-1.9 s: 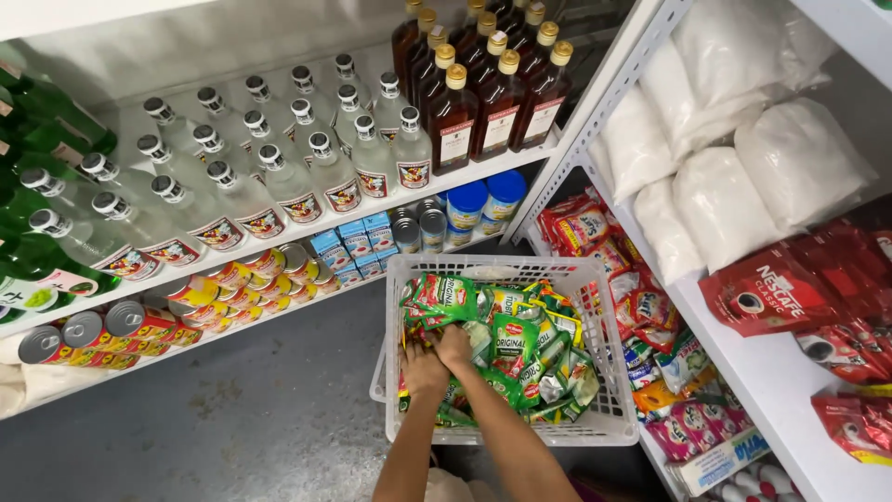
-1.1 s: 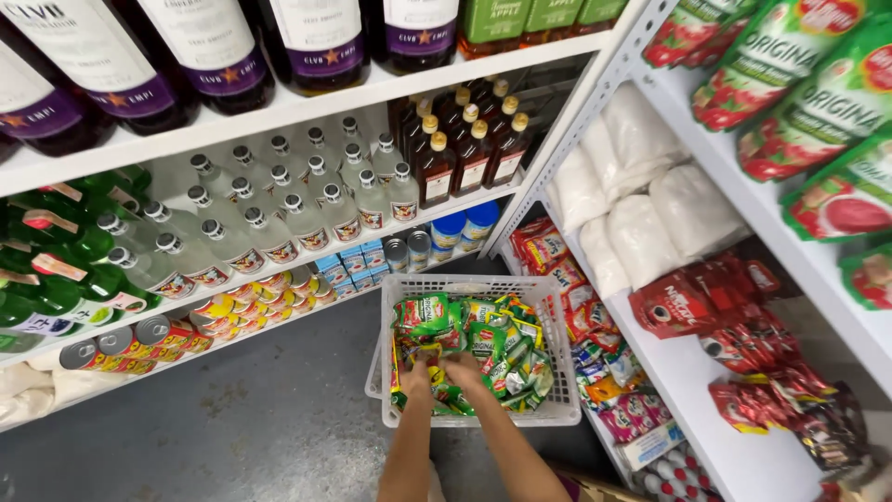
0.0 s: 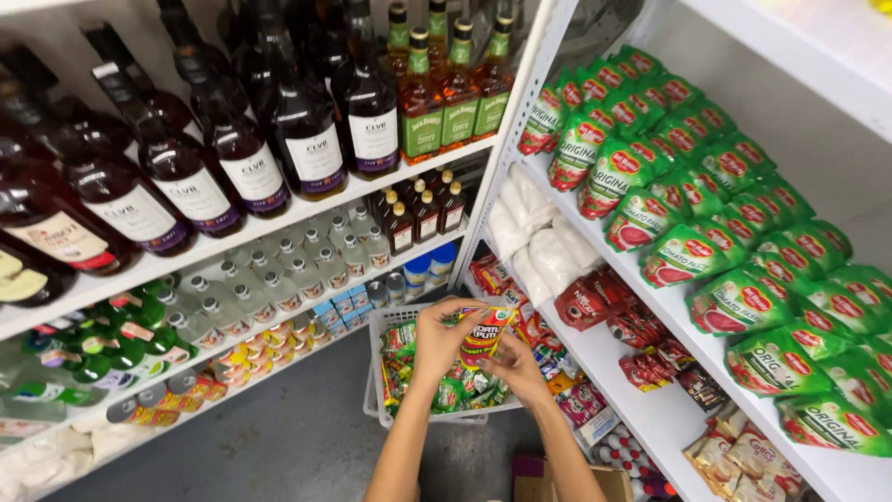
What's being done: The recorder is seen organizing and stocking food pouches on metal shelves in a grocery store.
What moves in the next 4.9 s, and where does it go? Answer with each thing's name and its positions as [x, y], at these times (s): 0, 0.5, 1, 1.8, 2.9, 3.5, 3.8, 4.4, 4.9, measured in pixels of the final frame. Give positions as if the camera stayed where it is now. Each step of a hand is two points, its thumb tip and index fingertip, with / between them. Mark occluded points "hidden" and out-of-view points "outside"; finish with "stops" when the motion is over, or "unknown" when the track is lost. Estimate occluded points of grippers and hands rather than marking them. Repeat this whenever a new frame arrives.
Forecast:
red and yellow Datu Puti soy sauce pouch: [482, 335] [512, 334] [566, 328] [833, 163] outside [873, 21] [879, 15] [870, 25] [876, 29]
left hand: [479, 314]/[484, 306] [524, 290]/[530, 278] [619, 276]/[627, 264] outside outside outside outside outside outside
right hand: [482, 365]/[481, 333] [501, 375]/[507, 335] [554, 344]/[571, 317] outside outside outside outside outside outside

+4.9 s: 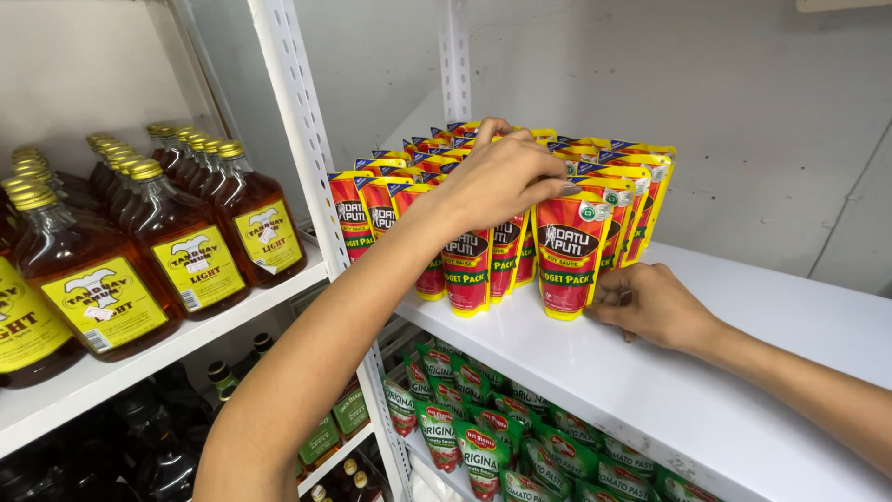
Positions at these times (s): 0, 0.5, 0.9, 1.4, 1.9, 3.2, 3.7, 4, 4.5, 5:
red and yellow Datu Puti soy sauce pouch: [569, 257] [567, 252] [549, 263] stops
left hand: [564, 189]/[556, 188] [565, 192]/[565, 173] [472, 273]/[492, 233] outside outside outside outside outside outside outside
right hand: [584, 312]/[598, 316] [608, 330]/[624, 325] [541, 397]/[555, 370] outside outside outside outside outside outside outside

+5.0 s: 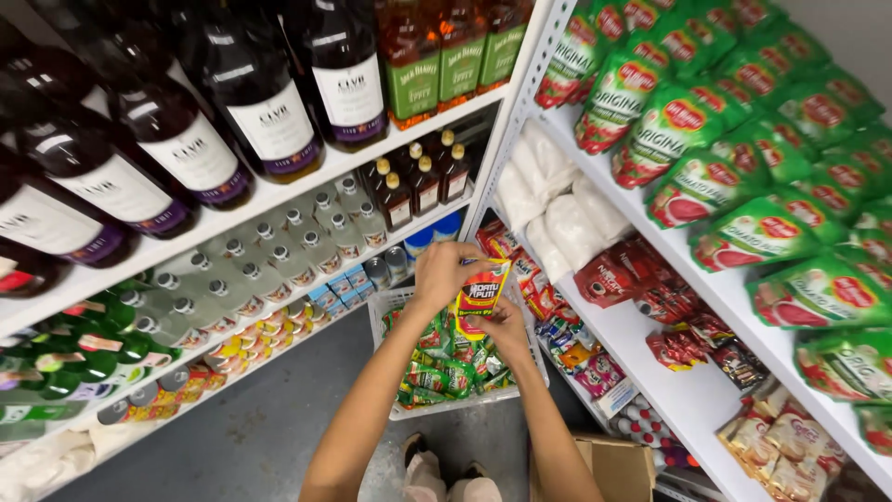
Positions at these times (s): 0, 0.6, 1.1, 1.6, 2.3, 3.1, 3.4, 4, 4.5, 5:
red and yellow Datu Puti soy sauce pouch: [481, 297] [541, 284] [632, 277] [870, 173] outside outside outside outside outside outside
left hand: [488, 266]/[482, 261] [573, 238]/[568, 224] [706, 207]/[708, 190] outside unknown
right hand: [468, 319]/[471, 300] [514, 325]/[526, 292] [605, 302]/[612, 276] [807, 219]/[812, 190] outside outside outside outside outside outside

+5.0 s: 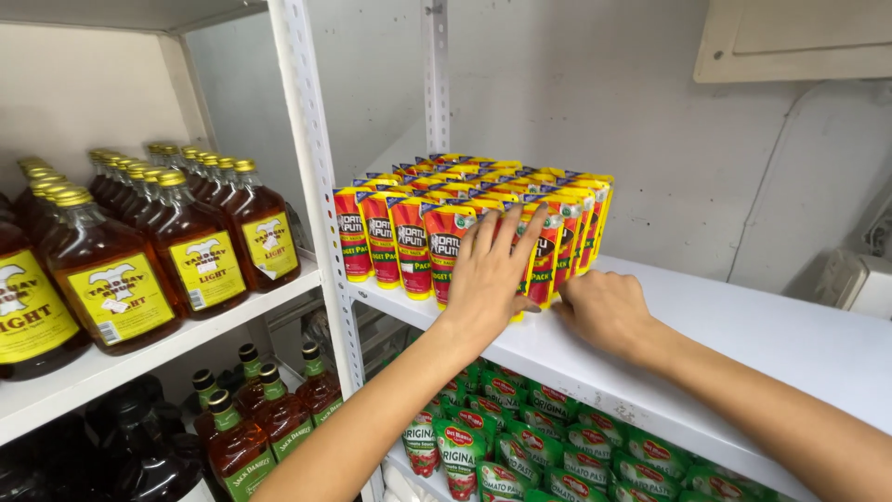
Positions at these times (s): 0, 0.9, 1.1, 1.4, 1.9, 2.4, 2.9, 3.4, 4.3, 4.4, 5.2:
left hand: [532, 306]/[541, 208] [404, 436]/[404, 335] outside/[315, 423] outside outside outside outside outside outside outside outside
right hand: [559, 311]/[570, 308] [426, 430]/[450, 426] [388, 487]/[408, 480] outside outside outside outside outside outside outside outside

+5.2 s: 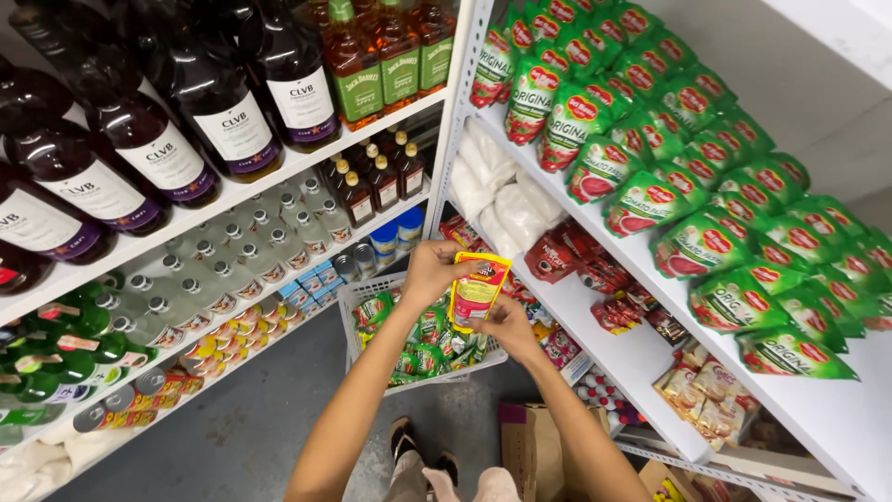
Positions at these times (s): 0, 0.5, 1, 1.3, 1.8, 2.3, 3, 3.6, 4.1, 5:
red and yellow Datu Puti soy sauce pouch: [477, 291] [508, 272] [551, 288] [656, 254] outside outside outside outside outside outside
left hand: [475, 266]/[475, 261] [524, 253]/[522, 244] [616, 254]/[609, 248] [788, 229]/[783, 209] outside outside outside outside outside outside
right hand: [471, 321]/[470, 301] [496, 320]/[497, 290] [544, 348]/[550, 308] [657, 317]/[662, 279] outside outside outside outside outside outside

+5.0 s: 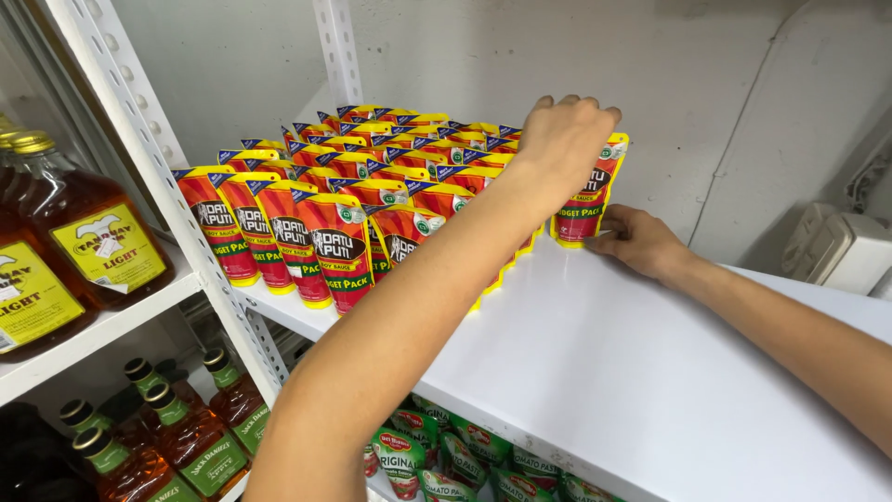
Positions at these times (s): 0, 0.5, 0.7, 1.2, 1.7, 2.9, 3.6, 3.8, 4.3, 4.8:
left hand: [586, 147]/[605, 128] [512, 180]/[537, 159] [459, 266]/[484, 241] outside outside outside outside outside outside outside
right hand: [591, 242]/[594, 219] [605, 284]/[621, 189] [515, 337]/[512, 246] outside outside outside outside outside outside outside

